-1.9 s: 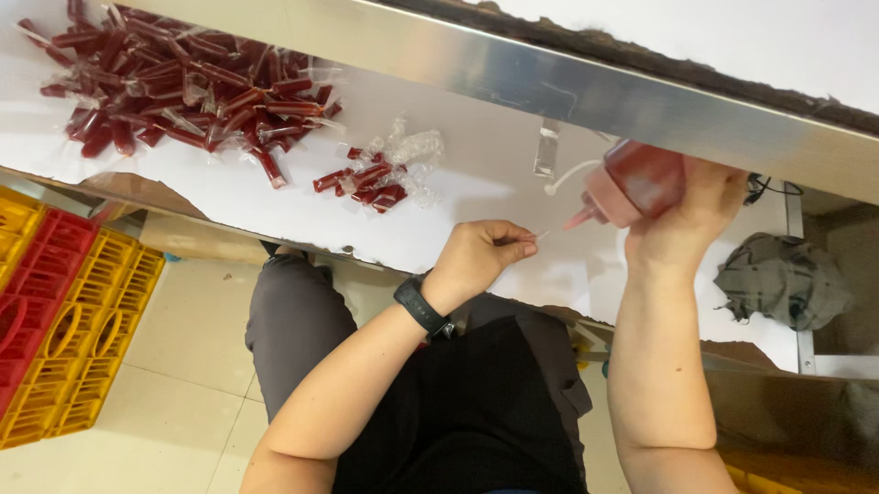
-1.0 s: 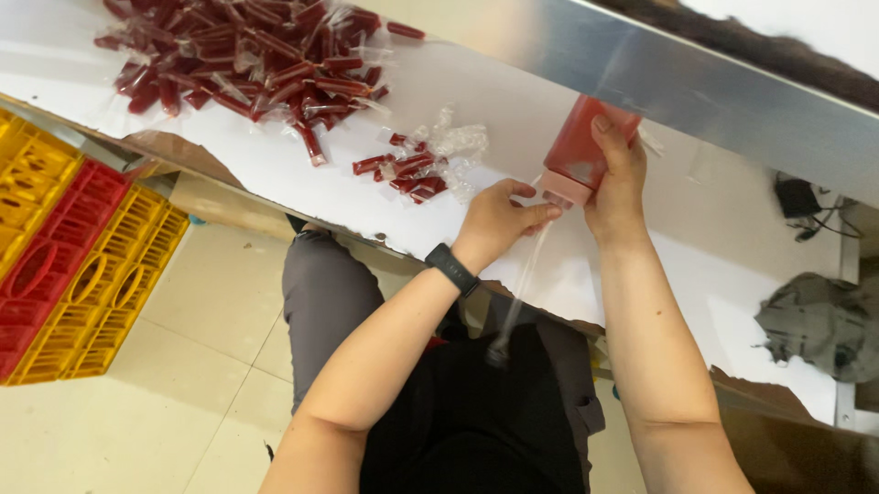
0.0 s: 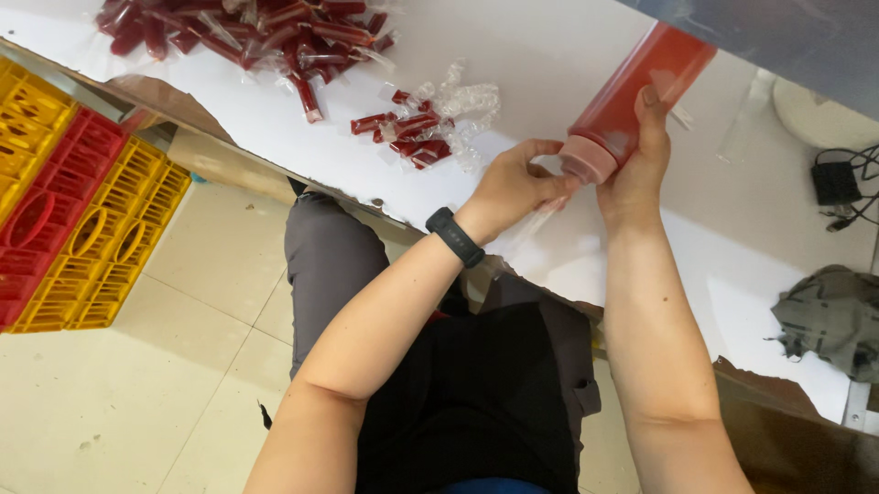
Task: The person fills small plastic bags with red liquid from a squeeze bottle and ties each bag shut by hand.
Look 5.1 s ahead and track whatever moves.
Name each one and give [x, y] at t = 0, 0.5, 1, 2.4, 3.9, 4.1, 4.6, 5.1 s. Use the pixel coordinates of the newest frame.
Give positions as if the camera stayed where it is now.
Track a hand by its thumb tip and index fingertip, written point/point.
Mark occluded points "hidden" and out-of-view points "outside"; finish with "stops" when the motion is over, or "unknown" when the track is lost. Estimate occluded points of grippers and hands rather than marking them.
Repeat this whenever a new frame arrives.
red squeeze bottle: [637, 99] [639, 100] [629, 102] [627, 92] [708, 160] [696, 201] [702, 201] [710, 200]
small clear plastic bag: [532, 228] [544, 208] [546, 208] [544, 211] hidden hidden hidden hidden
left hand: [575, 184]/[565, 149] [576, 196]/[564, 138] [563, 194]/[561, 150] [564, 199]/[577, 138] [479, 104]/[471, 48] [531, 142]/[531, 127] [595, 109]/[592, 105] [569, 74]/[565, 71]
right hand: [655, 93]/[631, 78] [657, 95]/[648, 74] [646, 107]/[626, 83] [626, 89]/[702, 29] [753, 129]/[729, 124] [795, 138]/[772, 134] [824, 154]/[811, 147] [811, 133]/[800, 128]

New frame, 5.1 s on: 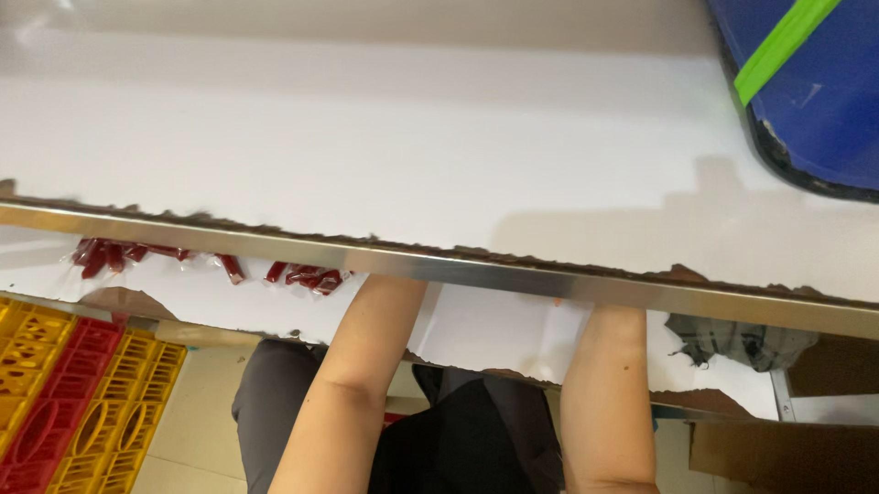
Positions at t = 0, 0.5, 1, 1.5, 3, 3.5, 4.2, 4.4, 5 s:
red squeeze bottle: [554, 276] [550, 279] [480, 301] stops
flat empty clear plastic bags: hidden hidden [372, 299] [375, 295] [395, 293] [395, 289] [396, 285] [404, 287] [410, 276]
left hand: [439, 190]/[437, 187] [418, 177]/[419, 173] [363, 273]/[363, 262] [384, 314]/[365, 256] [362, 286]/[364, 279] [363, 274]/[366, 267] [373, 264]/[384, 266] [382, 266]/[394, 271] [382, 298]/[391, 265]
right hand: [623, 197]/[618, 193] [593, 195]/[598, 192] [407, 278]/[404, 276] [398, 283]/[392, 271] [383, 271]/[386, 273] [379, 260]/[380, 261] [386, 256]/[383, 258] [402, 240]/[402, 244] [377, 281]/[383, 278]

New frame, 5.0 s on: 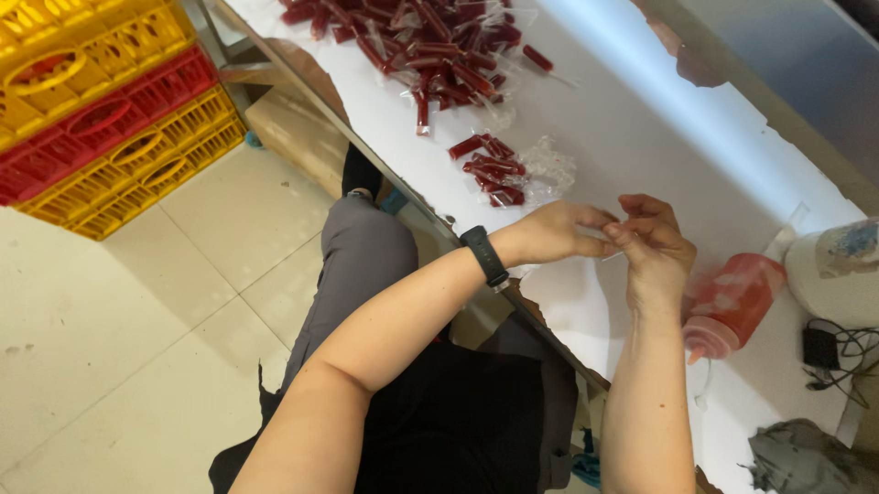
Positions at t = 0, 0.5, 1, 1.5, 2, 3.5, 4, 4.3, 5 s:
red squeeze bottle: [733, 305] [733, 305] [733, 305] [748, 295] [785, 321] [701, 213] [707, 212] [705, 211] [709, 201]
small clear plastic bag: [607, 236] [645, 235] [725, 291] [624, 285] [627, 300] [564, 288] [578, 280] [587, 275] [585, 266]
left hand: [611, 243]/[616, 222] [626, 296]/[623, 279] [612, 326]/[607, 324] [616, 284]/[621, 287] [616, 300]/[618, 295] [610, 273]/[596, 221] [619, 266]/[608, 226] [616, 267]/[606, 208] [612, 263]/[616, 219]
right hand: [612, 226]/[622, 228] [663, 237]/[674, 235] [876, 249]/outside [745, 266]/[742, 270] [812, 313]/[793, 298] [707, 223]/[675, 208] [715, 224]/[689, 206] [707, 220]/[679, 207] [709, 226]/[685, 196]

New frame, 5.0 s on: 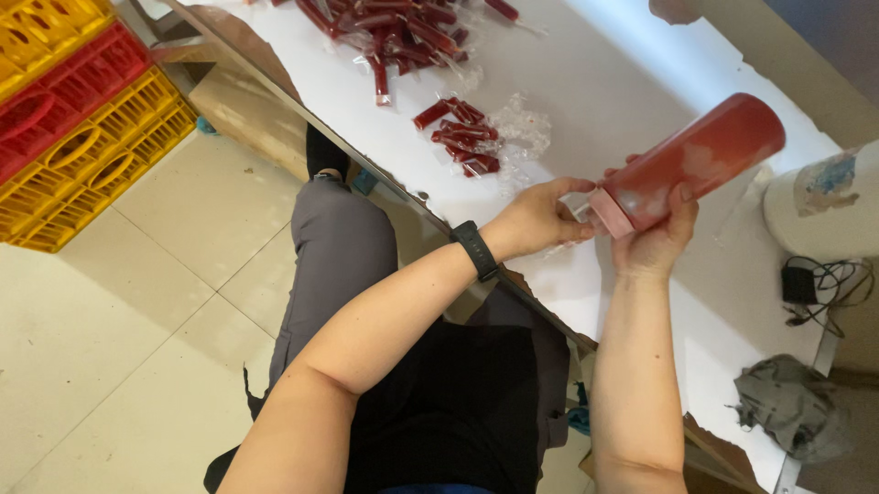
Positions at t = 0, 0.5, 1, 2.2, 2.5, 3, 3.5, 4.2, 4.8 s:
red squeeze bottle: [689, 163] [701, 146] [698, 132] [718, 136] [720, 137] [730, 139] [734, 141] [660, 226] [696, 244]
small clear plastic bag: [563, 239] [572, 235] [576, 217] [567, 234] [569, 235] [566, 242] [568, 246] [562, 228] [617, 347]
left hand: [591, 235]/[593, 186] [589, 230]/[594, 169] [580, 219]/[595, 167] [594, 227]/[609, 176] [596, 227]/[608, 178] [599, 227]/[612, 183] [600, 232]/[612, 184] [583, 211]/[599, 180] [623, 330]/[636, 346]
right hand: [690, 190]/[663, 158] [697, 162]/[692, 132] [668, 151]/[715, 109] [682, 143]/[741, 106] [682, 145]/[743, 107] [695, 146]/[754, 109] [708, 147]/[756, 116] [664, 202]/[701, 197] [693, 257]/[684, 245]

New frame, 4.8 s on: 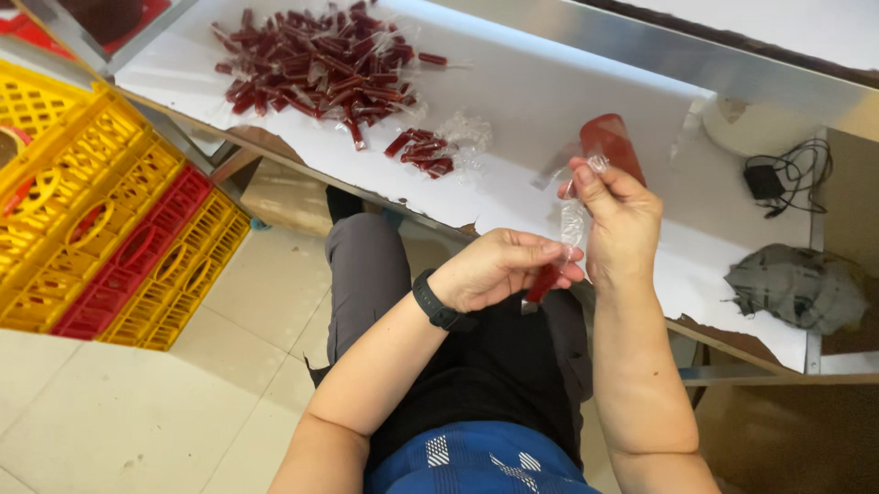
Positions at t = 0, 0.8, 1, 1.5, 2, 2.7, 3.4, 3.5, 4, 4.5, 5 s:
small clear plastic bag: [556, 261] [576, 264] [500, 243] [428, 202] [453, 198] [470, 268] [474, 276] [483, 283] [467, 255] [448, 244] [453, 243]
left hand: [551, 243]/[573, 257] [569, 288]/[583, 295] [499, 249]/[511, 258] [432, 208]/[436, 212] [462, 210]/[459, 207] [451, 268]/[449, 267] [444, 265]/[449, 268] [453, 287]/[458, 291] [453, 257]/[468, 261] [434, 249]/[451, 253] [445, 249]/[454, 259]
right hand: [582, 171]/[578, 167] [677, 151]/[643, 165] [536, 252]/[503, 275] [465, 222]/[453, 214] [487, 220]/[464, 226] [484, 278]/[484, 272] [533, 272]/[537, 267] [546, 272]/[545, 267] [454, 265]/[480, 247] [437, 255]/[439, 247] [453, 269]/[453, 260]

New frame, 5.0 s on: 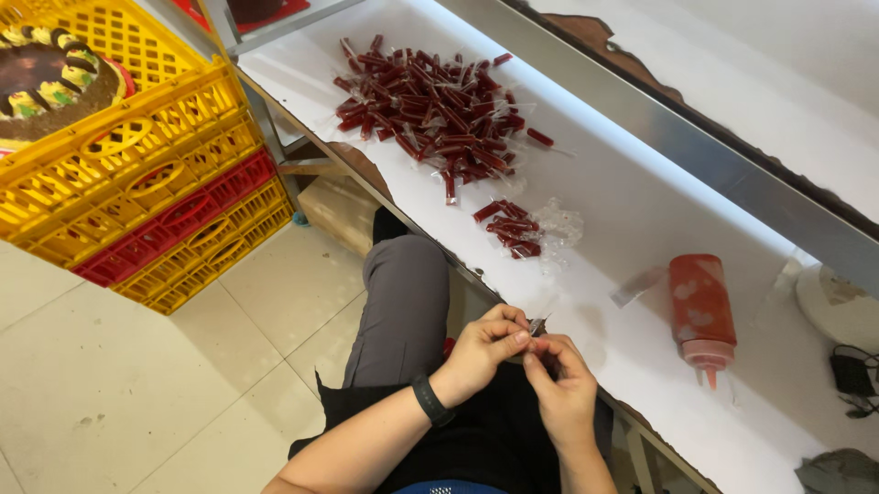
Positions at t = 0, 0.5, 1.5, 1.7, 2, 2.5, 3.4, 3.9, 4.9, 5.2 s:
small clear plastic bag: [536, 329] [523, 363] [613, 423] [598, 375] [626, 358] [605, 329] [588, 352] [574, 364] [595, 297] [614, 265]
left hand: [526, 334]/[532, 346] [527, 344]/[531, 347] [583, 426]/[574, 409] [580, 383]/[596, 372] [615, 325]/[618, 319] [592, 323]/[596, 319] [588, 323]/[576, 310] [582, 336]/[598, 343] [533, 254]/[557, 245] [567, 223]/[562, 222]
right hand: [528, 356]/[531, 347] [514, 387]/[527, 388] [730, 413]/[712, 411] [641, 394]/[638, 381] [613, 367]/[600, 359] [590, 335]/[610, 334] [604, 356]/[612, 353] [639, 363]/[635, 361] [655, 282]/[651, 275] [629, 277]/[644, 262]

